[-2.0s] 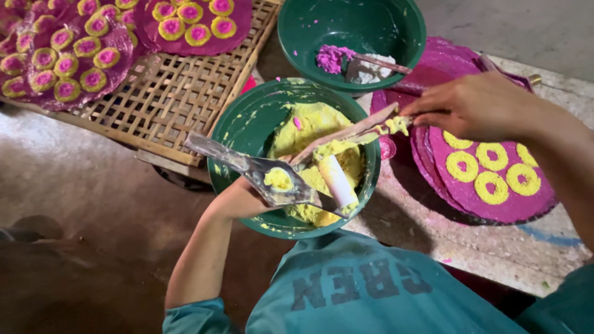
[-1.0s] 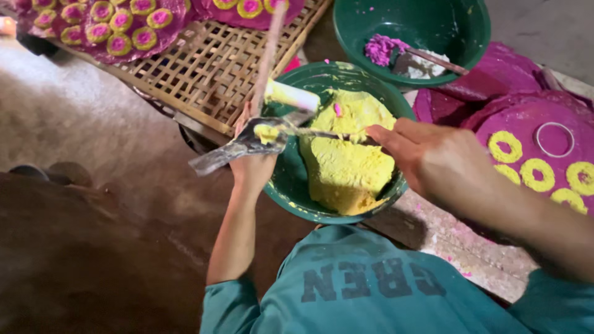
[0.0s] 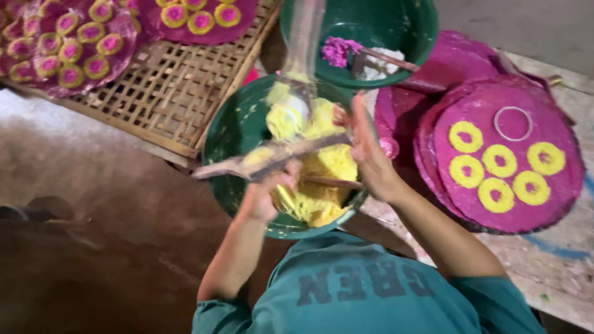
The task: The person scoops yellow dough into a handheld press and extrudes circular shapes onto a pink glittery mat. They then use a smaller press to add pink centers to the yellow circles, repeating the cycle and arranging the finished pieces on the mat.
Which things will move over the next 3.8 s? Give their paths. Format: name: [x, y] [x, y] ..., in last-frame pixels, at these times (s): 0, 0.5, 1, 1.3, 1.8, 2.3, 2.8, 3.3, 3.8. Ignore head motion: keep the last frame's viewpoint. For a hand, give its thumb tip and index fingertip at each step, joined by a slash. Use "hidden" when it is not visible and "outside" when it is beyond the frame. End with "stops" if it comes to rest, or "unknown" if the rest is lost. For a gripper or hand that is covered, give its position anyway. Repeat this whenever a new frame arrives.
wooden dough press with yellow residue: [278, 144] [445, 229] [554, 226] outside outside outside outside outside [549, 169]
thin white ring: [513, 123] [513, 123] [513, 123] [513, 123] [513, 123] [513, 123] [513, 123] [491, 166] [508, 161]
round tray with pink glittery mat: [501, 155] [501, 155] [501, 155] [475, 150] [503, 166] [503, 173] [531, 173] stops
left hand: [287, 177]/[291, 166] [430, 238]/[436, 220] [507, 233]/[516, 220] [442, 109]/[424, 96] [423, 160]/[428, 159] [425, 160]/[407, 144] [465, 194]/[455, 144] [482, 190]/[475, 136] [484, 92]/[514, 97]
right hand: [352, 154]/[359, 100] [514, 254]/[518, 244] outside/[541, 256] outside/[591, 268] outside/[591, 240] [579, 286]/[564, 278] outside/[592, 242] outside/[574, 244] [591, 183]/[551, 215]

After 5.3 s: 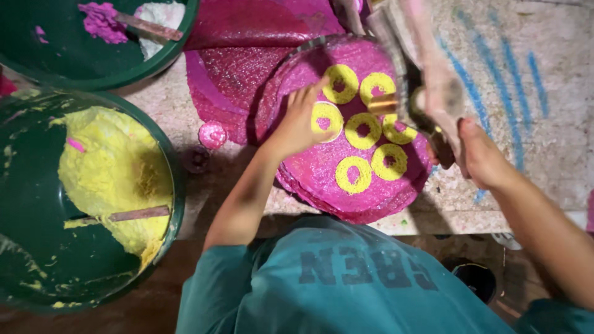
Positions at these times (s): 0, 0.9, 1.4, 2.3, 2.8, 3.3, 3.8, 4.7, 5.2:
wooden dough press with yellow residue: [429, 93] [470, 144] [359, 152] [320, 136] [360, 114] [504, 66] [462, 72] [463, 79] [463, 84]
wooden dough press with pink residue: [353, 13] [353, 13] [353, 13] [353, 13] [353, 13] [353, 13] [353, 13] [352, 94] [351, 134]
thin white ring: [324, 122] [320, 159] [318, 158] [313, 158] [313, 158] [311, 160] [235, 186] [241, 195] [244, 199]
left hand: [334, 135]/[322, 81] [327, 182]/[314, 126] [264, 89]/[299, 102] [228, 91]/[251, 105] [279, 113]/[297, 98] [321, 180]/[293, 137] [254, 195]/[208, 176] [257, 159]/[232, 140] [254, 83]/[281, 89]
right hand: [467, 119]/[427, 131] [497, 189]/[442, 170] [393, 145]/[384, 177] [346, 131]/[355, 145] [404, 111]/[405, 126] [510, 88]/[489, 101] [459, 89]/[489, 77] outside [392, 131]/[381, 163]

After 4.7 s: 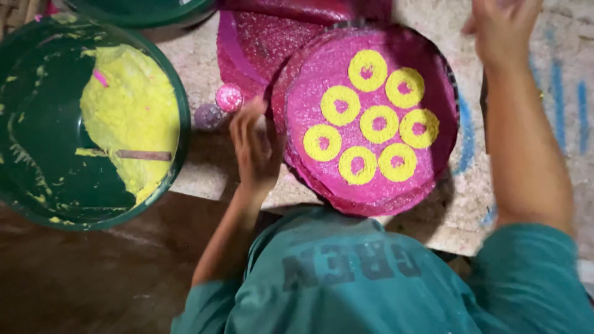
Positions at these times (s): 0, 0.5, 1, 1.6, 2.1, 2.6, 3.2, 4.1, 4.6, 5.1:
wooden dough press with pink residue: [393, 85] [382, 120] [359, 113] [370, 84] [374, 79] [388, 63] [409, 106] [299, 110] [217, 304] outside
left hand: [282, 129]/[263, 105] [296, 49]/[323, 61] [279, 50]/[300, 68] [295, 12]/[317, 31] outside/[326, 18] outside/[344, 6] [358, 37]/[367, 54] [290, 186]/[298, 139] [187, 316]/[202, 293] outside
right hand: outside [421, 127]/[402, 158] [384, 125]/[389, 151] [396, 98]/[395, 112] [400, 92]/[395, 115] [414, 75]/[413, 90] [444, 121]/[442, 136] [366, 191]/[368, 145] outside/[211, 328] [17, 248]/[26, 202]

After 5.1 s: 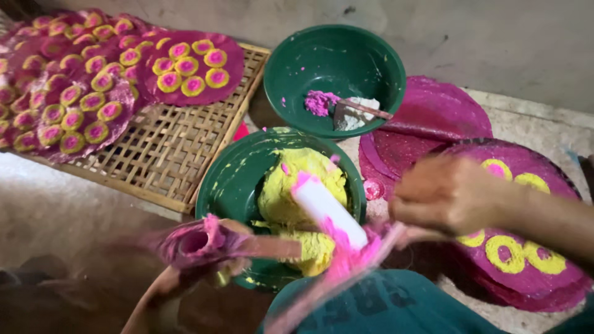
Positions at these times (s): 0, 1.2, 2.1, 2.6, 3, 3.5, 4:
wooden dough press with pink residue: [269, 252] [272, 73] [238, 162] [235, 154] [235, 140] [250, 148] [205, 156]
wooden spatula with pink dough: [360, 108] [331, 107] [317, 155] [290, 166] [298, 151] [303, 155] [313, 163]
left hand: [267, 250]/[280, 244] [286, 87]/[286, 88] [260, 171]/[260, 169] [251, 164]/[248, 151] [247, 146]/[236, 119] [258, 141]/[235, 119] [228, 158]/[202, 144]
right hand: [390, 248]/[405, 217] [354, 120]/[352, 114] [373, 163]/[344, 143] [333, 183]/[316, 165] [335, 172]/[324, 160] [337, 174]/[323, 157] [348, 163]/[332, 156]

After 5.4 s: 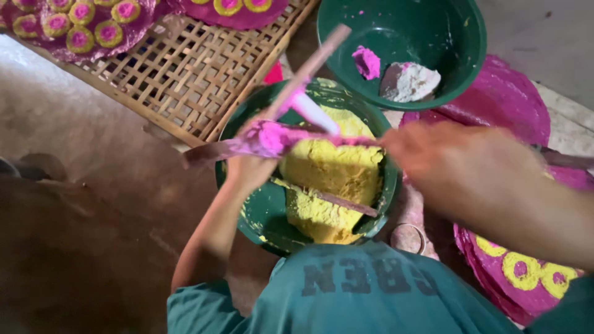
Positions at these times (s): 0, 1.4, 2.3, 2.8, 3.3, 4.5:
wooden dough press with pink residue: [274, 130] [218, 99] [253, 126] [229, 118] [235, 121] [283, 135]
wooden spatula with pink dough: [339, 140] [342, 122] [333, 130] [386, 77] stops
left hand: [291, 142]/[288, 117] [243, 113]/[215, 87] [263, 141]/[257, 130] [249, 135]/[237, 122] [257, 129]/[244, 117] [301, 144]/[288, 115]
right hand: [417, 166]/[396, 141] [383, 130]/[364, 121] [394, 141]/[381, 129] [342, 108]/[330, 107] [323, 135]/[321, 129] [331, 146]/[297, 136]

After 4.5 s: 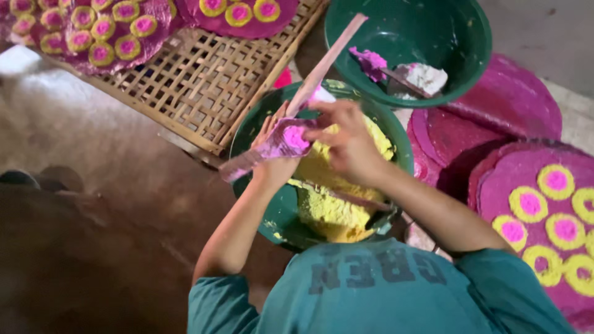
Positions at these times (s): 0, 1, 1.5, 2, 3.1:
wooden dough press with pink residue: [290, 132] outside outside outside outside
left hand: [307, 141]/[295, 113] outside outside [554, 222]/[575, 227] [589, 222]/outside
right hand: [338, 141]/[305, 130] outside outside outside outside

